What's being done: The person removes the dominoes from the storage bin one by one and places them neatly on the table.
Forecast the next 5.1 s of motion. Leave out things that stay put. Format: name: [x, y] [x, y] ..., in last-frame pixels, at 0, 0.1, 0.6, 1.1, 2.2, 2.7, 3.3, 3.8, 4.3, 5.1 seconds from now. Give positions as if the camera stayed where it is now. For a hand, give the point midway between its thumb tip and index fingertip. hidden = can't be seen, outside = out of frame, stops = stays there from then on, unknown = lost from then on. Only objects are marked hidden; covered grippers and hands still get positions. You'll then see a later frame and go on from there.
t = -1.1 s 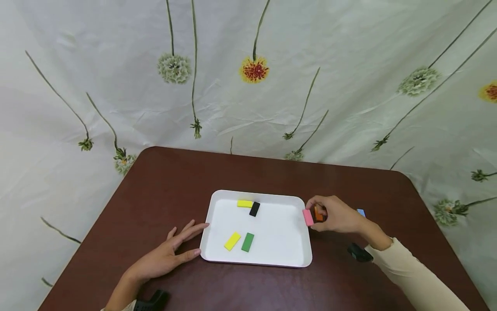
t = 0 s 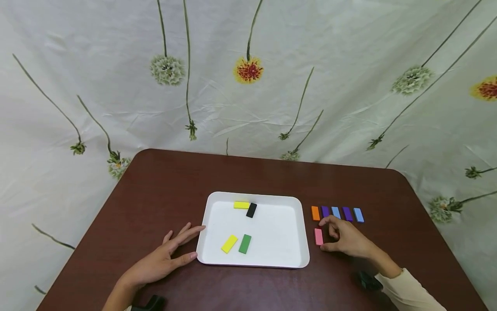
green domino: [245, 244] [245, 244] [245, 244] [245, 244] [243, 242] [257, 231] [313, 225] [330, 233] stops
right hand: [309, 237] [309, 237] [305, 233] [263, 229] [237, 243] [250, 233] [304, 227] [322, 234] [322, 234] [291, 210]

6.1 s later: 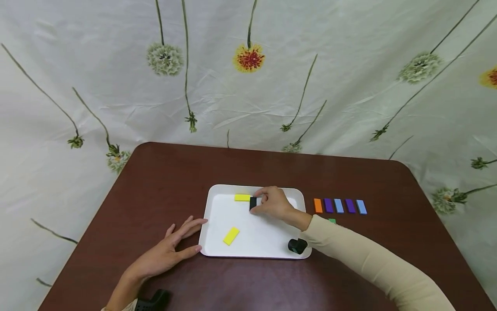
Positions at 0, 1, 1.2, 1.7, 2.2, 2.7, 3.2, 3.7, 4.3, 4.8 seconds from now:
black domino: [253, 204] [284, 198] [307, 202] [342, 224] stops
right hand: [242, 204] [273, 201] [296, 204] [332, 225] [334, 226] [333, 225] [291, 206] [244, 194] [231, 198] [231, 203]

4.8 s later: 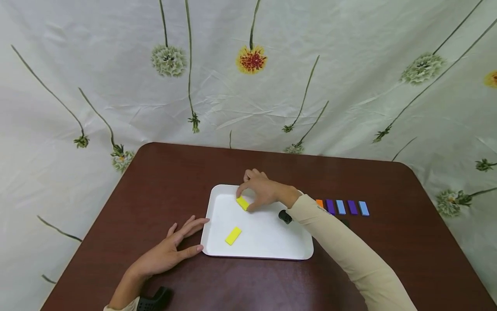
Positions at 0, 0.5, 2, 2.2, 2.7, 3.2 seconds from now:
yellow domino: [243, 203] [284, 192] hidden [358, 225] stops
right hand: [232, 203] [272, 195] [308, 217] [268, 217] [231, 234] [235, 233]

